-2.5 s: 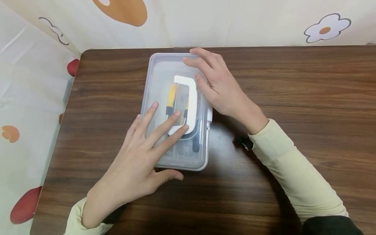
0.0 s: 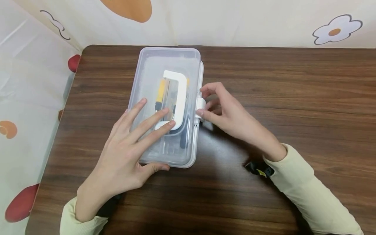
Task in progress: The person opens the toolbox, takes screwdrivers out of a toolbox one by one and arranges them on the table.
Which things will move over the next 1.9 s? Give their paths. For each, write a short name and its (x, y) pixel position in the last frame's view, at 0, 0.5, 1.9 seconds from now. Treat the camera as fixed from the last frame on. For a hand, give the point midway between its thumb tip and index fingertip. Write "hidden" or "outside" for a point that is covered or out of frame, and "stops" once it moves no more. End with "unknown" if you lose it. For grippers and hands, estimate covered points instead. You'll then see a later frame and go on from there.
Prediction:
right hand: (200, 103) (202, 111) unknown

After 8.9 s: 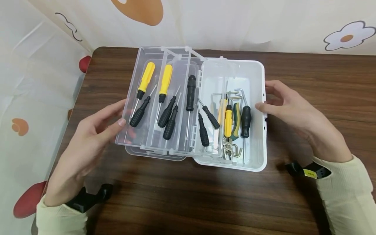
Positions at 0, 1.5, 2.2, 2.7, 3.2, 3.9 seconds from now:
short black screwdriver: (203, 129) (203, 129) (199, 134) (206, 122) (245, 91) (283, 73)
right hand: (258, 93) (207, 130) (203, 141) (210, 128) (258, 95) (277, 71)

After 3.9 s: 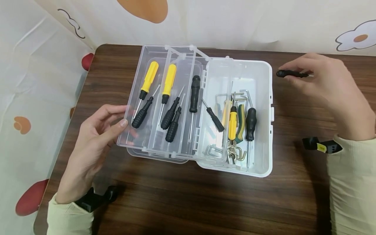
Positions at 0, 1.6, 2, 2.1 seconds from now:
right hand: (286, 72) (259, 93) unknown

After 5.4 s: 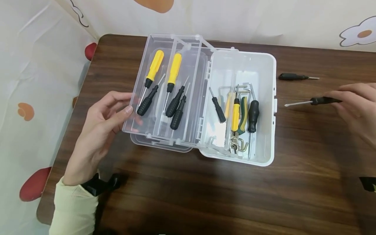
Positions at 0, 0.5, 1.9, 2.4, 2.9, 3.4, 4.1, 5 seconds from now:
long black screwdriver: (316, 101) (309, 104) (312, 113) stops
small slim black screwdriver: (217, 106) (217, 106) (217, 106) (217, 106) (218, 108) (214, 110) (240, 104) (303, 120)
right hand: (335, 96) (329, 100) (318, 100) (256, 96) (226, 114) (222, 114) (251, 106) (307, 121)

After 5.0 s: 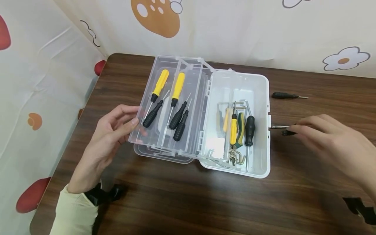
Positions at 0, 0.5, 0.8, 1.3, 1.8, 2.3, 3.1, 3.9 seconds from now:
small slim black screwdriver: (292, 133) (287, 140) (287, 141) (287, 140) (287, 140) (287, 140) hidden hidden
right hand: (297, 134) (292, 142) (288, 142) (289, 139) (278, 121) (230, 112) (181, 121) (178, 118)

